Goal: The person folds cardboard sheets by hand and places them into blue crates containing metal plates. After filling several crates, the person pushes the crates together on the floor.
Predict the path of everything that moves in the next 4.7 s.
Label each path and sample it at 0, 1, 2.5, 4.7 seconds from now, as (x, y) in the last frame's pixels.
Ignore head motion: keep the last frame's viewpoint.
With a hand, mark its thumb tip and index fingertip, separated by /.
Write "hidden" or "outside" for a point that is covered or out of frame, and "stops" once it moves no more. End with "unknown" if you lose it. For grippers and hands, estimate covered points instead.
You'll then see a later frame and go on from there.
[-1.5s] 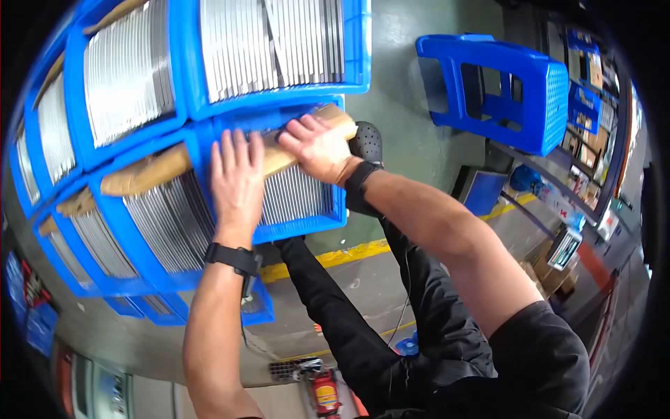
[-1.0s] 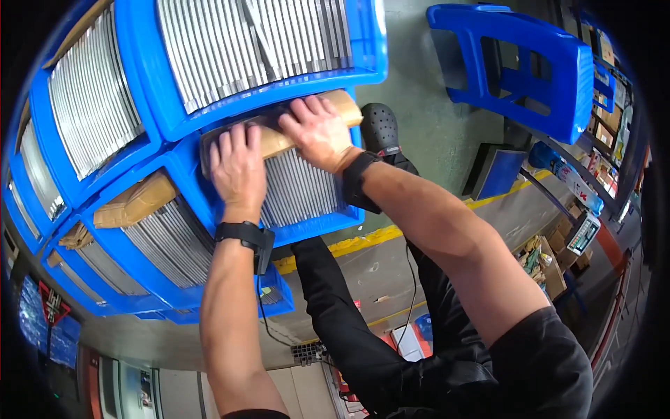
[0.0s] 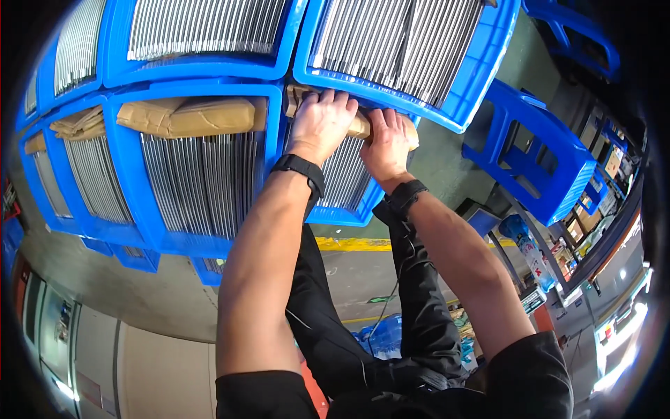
left hand: (345, 114)/(343, 108) (343, 102)/(337, 102) (337, 100)/(334, 100) (334, 107)/(329, 92)
right hand: (373, 137)/(370, 115) (362, 118)/(365, 98) (372, 125)/(365, 110) (341, 120)/(339, 95)

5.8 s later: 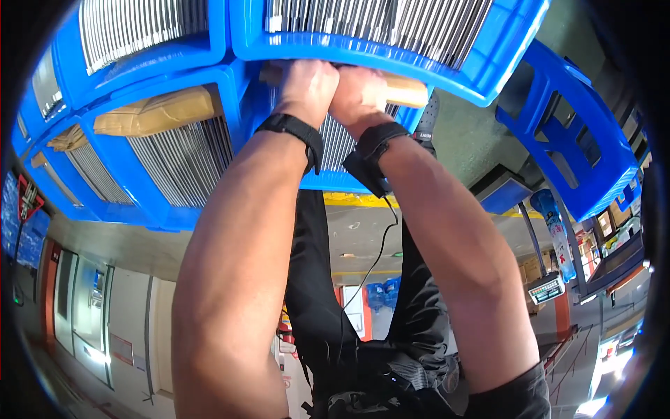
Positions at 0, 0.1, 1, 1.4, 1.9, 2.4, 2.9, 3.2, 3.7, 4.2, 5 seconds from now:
folded brown cardboard sheet: (345, 85) (348, 83) (351, 70) (352, 73) (357, 77) (358, 75) (354, 69) (355, 69) (357, 70) (361, 66) (352, 74)
left hand: (312, 80)/(311, 77) (315, 79)/(310, 71) (323, 67)/(314, 67) (324, 62)/(317, 54) (338, 54)/(335, 53) (341, 55)/(338, 52) (343, 58)/(343, 54) (338, 57)/(335, 55) (341, 50)/(338, 48) (335, 46)/(334, 45) (340, 54)/(338, 51)
right hand: (326, 85)/(337, 83) (328, 85)/(339, 80) (387, 89)/(381, 57) (394, 88)/(387, 71) (408, 101)/(398, 75) (402, 98)/(397, 68) (397, 93)/(386, 66) (398, 91)/(389, 64) (393, 138)/(407, 110) (425, 94)/(421, 67) (375, 104)/(369, 71)

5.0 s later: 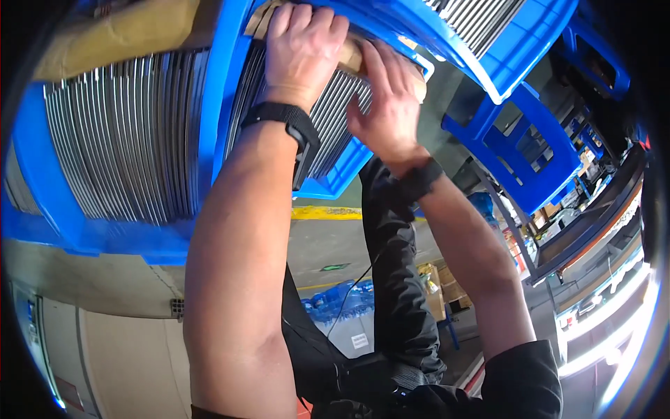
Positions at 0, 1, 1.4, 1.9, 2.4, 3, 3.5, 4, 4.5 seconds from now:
folded brown cardboard sheet: (343, 52) (342, 48) (352, 52) (335, 67) (341, 68) (335, 57) (329, 51) (321, 68) (331, 48)
left hand: (337, 28)/(335, 26) (318, 43)/(301, 49) (296, 12)/(294, 39) (310, 26)/(293, 34) (310, 34)/(285, 35) (305, 38)/(291, 43) (317, 60)/(310, 23) (316, 79)/(299, 37) (298, 44)/(308, 17)
right hand: (357, 92)/(367, 51) (336, 65)/(349, 36) (288, 51)/(296, 15) (288, 67)/(288, 60) (278, 65)/(279, 57) (280, 41)/(280, 33) (353, 55)/(357, 50) (344, 61)/(344, 54) (377, 73)/(387, 58)

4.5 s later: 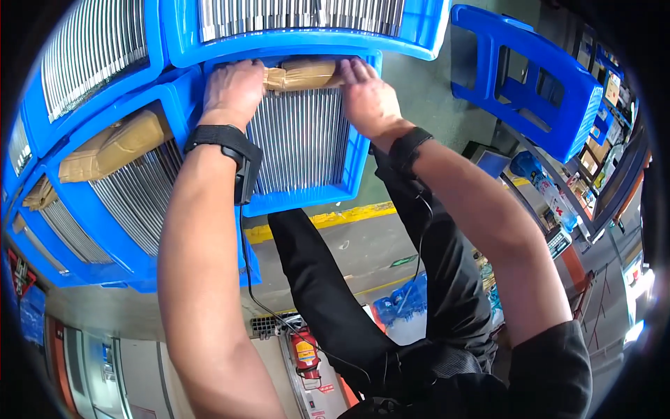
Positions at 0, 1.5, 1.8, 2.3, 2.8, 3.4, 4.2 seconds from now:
folded brown cardboard sheet: (291, 76) (302, 75) (297, 75) (278, 83) (280, 80) (274, 84) (274, 84)
left hand: (264, 85)/(263, 59) (281, 121)/(283, 68) (288, 121)/(291, 69) (293, 102)/(293, 61) (241, 193)/(194, 176) (244, 185)/(189, 169) (315, 45)/(301, 57)
right hand: (340, 80)/(342, 63) (292, 78)/(295, 75) (295, 82)/(293, 73) (297, 89)/(296, 74) (236, 114)/(240, 61) (275, 111)/(265, 73) outside

